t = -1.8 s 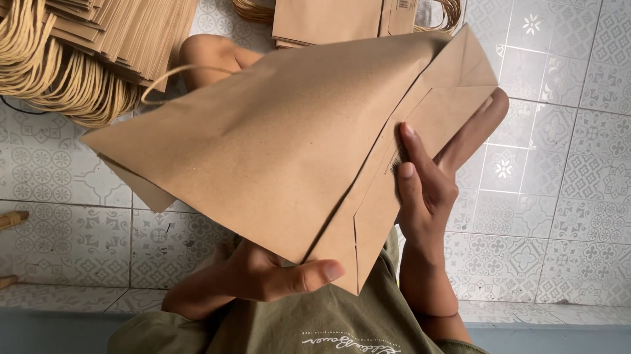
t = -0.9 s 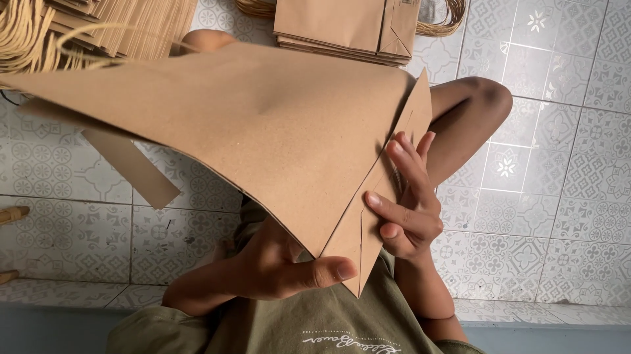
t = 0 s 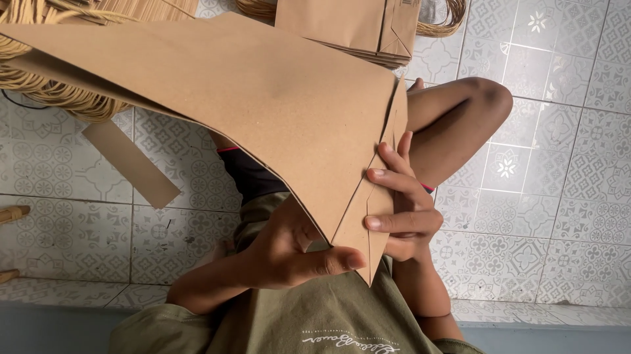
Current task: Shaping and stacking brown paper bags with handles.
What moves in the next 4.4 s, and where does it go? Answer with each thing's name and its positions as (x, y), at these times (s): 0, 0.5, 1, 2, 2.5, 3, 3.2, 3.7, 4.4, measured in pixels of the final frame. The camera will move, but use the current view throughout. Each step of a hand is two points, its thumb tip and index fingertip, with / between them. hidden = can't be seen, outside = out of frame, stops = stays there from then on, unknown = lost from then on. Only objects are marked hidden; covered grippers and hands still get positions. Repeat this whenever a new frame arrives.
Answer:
brown paper bag with twisted handles: (256, 103) (239, 80) (237, 70) (298, 97) (335, 69) (343, 134) (336, 149) (341, 173) (355, 145)
left hand: (359, 257)/(366, 215) (369, 267)/(364, 186) (360, 257)/(360, 200) (286, 208)/(303, 193) (265, 155)/(266, 138) (271, 122)/(233, 65) (301, 127)/(244, 93) (284, 121)/(316, 114) (316, 168)/(317, 169)
right hand: (375, 227)/(366, 226) (382, 226)/(380, 246) (367, 215)/(371, 188) (426, 244)/(410, 129) (402, 146)/(440, 95) (396, 150)/(412, 137) (427, 177)/(411, 149) (416, 209)/(352, 162) (404, 139)/(390, 98)

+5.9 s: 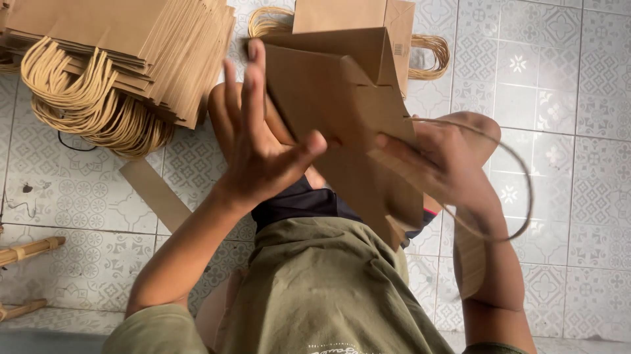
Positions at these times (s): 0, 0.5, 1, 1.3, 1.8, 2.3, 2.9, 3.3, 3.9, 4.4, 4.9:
brown paper bag with twisted handles: (340, 123) (367, 154) (355, 104) (319, 57) (362, 36) (337, 27) (330, 22) (345, 30) (355, 34) (367, 31) (367, 31)
small stack of folded brown paper bags: (355, 18) (355, 18) (355, 18) (355, 18) (355, 18) (355, 18) (355, 18) (355, 18) (354, 37) (364, 36) (364, 36)
left hand: (326, 141)/(254, 77) (305, 118)/(284, 69) (307, 59)/(305, 56) (272, 71)/(263, 69) (286, 58)/(286, 43) (288, 66)/(288, 64) (285, 64)/(285, 60) (291, 53)/(283, 64) (306, 39)/(297, 61) (318, 54)/(301, 44) (402, 101)/(423, 84)
right hand: (377, 145)/(407, 163) (401, 150)/(402, 157) (425, 109)/(378, 117) (428, 112)/(379, 100) (434, 24)/(448, 2) (341, 67)/(349, 31) (325, 81)/(321, 54) (401, 64)/(417, 62) (399, 65)/(405, 81) (435, 63)/(426, 78) (433, 77)/(430, 83)

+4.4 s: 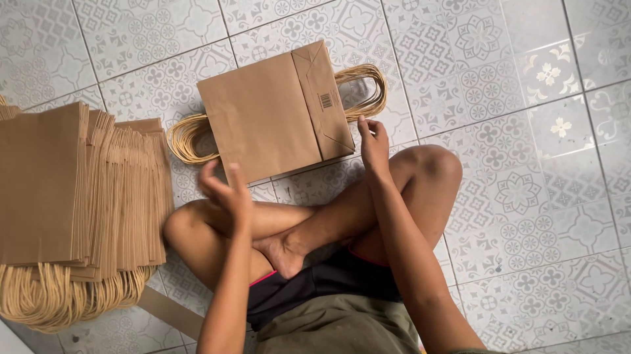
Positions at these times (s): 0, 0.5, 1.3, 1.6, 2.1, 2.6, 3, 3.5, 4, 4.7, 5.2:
left hand: (233, 164)/(213, 163) (345, 158)/(358, 136) (339, 155)/(344, 147) (338, 156)/(343, 147) (333, 155)/(346, 147) (337, 154)/(345, 146) (340, 153)/(346, 146) (326, 144)/(333, 136) (323, 139)/(327, 133) (325, 141)/(330, 135) (343, 150)/(352, 143)
right hand: (360, 115)/(364, 121) (365, 128)/(367, 130) (346, 138)/(349, 137) (345, 129)/(345, 131) (348, 144)/(348, 142) (354, 138)/(351, 138) (351, 136)/(349, 133) (353, 134)/(354, 131) (347, 146)/(351, 138) (343, 141)/(346, 136) (351, 142)/(351, 138)

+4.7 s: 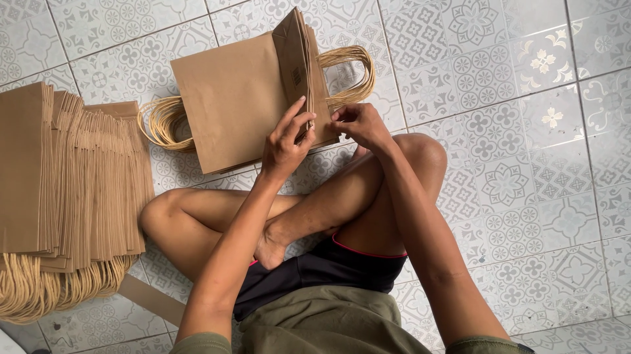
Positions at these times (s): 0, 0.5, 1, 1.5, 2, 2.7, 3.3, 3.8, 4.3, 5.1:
brown paper bag with twisted handles: (245, 96) (256, 98) (253, 102) (250, 97) (225, 102) outside stops
brown paper bag with twisted handles: (18, 169) (18, 169) (18, 169) (18, 169) (18, 169) (18, 169) (8, 186) outside (226, 148) (167, 283)
small stack of folded brown paper bags: (254, 100) (257, 102) (254, 106) (265, 102) (263, 105) (253, 129) stops
left hand: (309, 125)/(314, 118) (329, 136)/(338, 127) (206, 108)/(195, 100) (212, 106)/(209, 115) (206, 108)/(201, 114) outside outside outside outside outside
right hand: (329, 126)/(333, 121) (338, 127)/(339, 123) (331, 78)/(337, 76) (304, 71)/(320, 53) (298, 75)/(315, 54) (89, 97)/(82, 85) (40, 110)/(37, 91) (51, 174)/(34, 134) (243, 218)/(238, 209) (279, 351)/(316, 347)

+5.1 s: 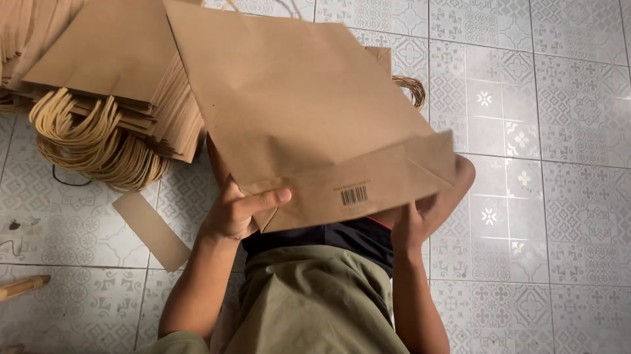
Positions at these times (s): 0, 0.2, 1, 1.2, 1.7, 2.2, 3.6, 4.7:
brown paper bag with twisted handles: (306, 118) (324, 130) (300, 170) (299, 171) (335, 155) (340, 148) (356, 155) (313, 158)
left hand: (287, 191)/(272, 142) (293, 217)/(301, 205) (270, 223)/(268, 178) (270, 225)/(265, 174) (309, 218)/(274, 229) (326, 213)/(329, 176) (331, 219)/(344, 214) (263, 205)/(273, 198)
right hand: (399, 174)/(449, 154) (358, 225)/(387, 187) (373, 230)/(385, 199) (404, 219)/(411, 198) (392, 210)/(419, 162) (434, 193)/(420, 181) (349, 223)/(356, 201) (417, 211)/(421, 195)

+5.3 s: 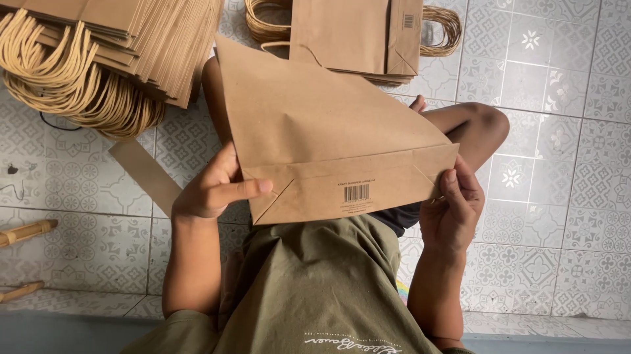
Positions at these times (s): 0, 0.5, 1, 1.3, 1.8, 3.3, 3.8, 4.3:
brown paper bag with twisted handles: (330, 138) (340, 123) (356, 83) (372, 86) (349, 159) (325, 171) (339, 176) (366, 134)
left hand: (267, 183)/(273, 129) (282, 176)/(292, 136) (266, 151)/(267, 151) (281, 146)/(273, 135) (281, 137)/(265, 111) (333, 175)/(322, 138) (317, 205)/(309, 175) (312, 134)/(349, 153)
right hand: (452, 171)/(450, 151) (431, 172)/(435, 138) (409, 183)/(425, 156) (411, 174)/(420, 159) (404, 176)/(413, 158) (345, 201)/(329, 174) (372, 182)/(368, 188) (426, 149)/(419, 108)

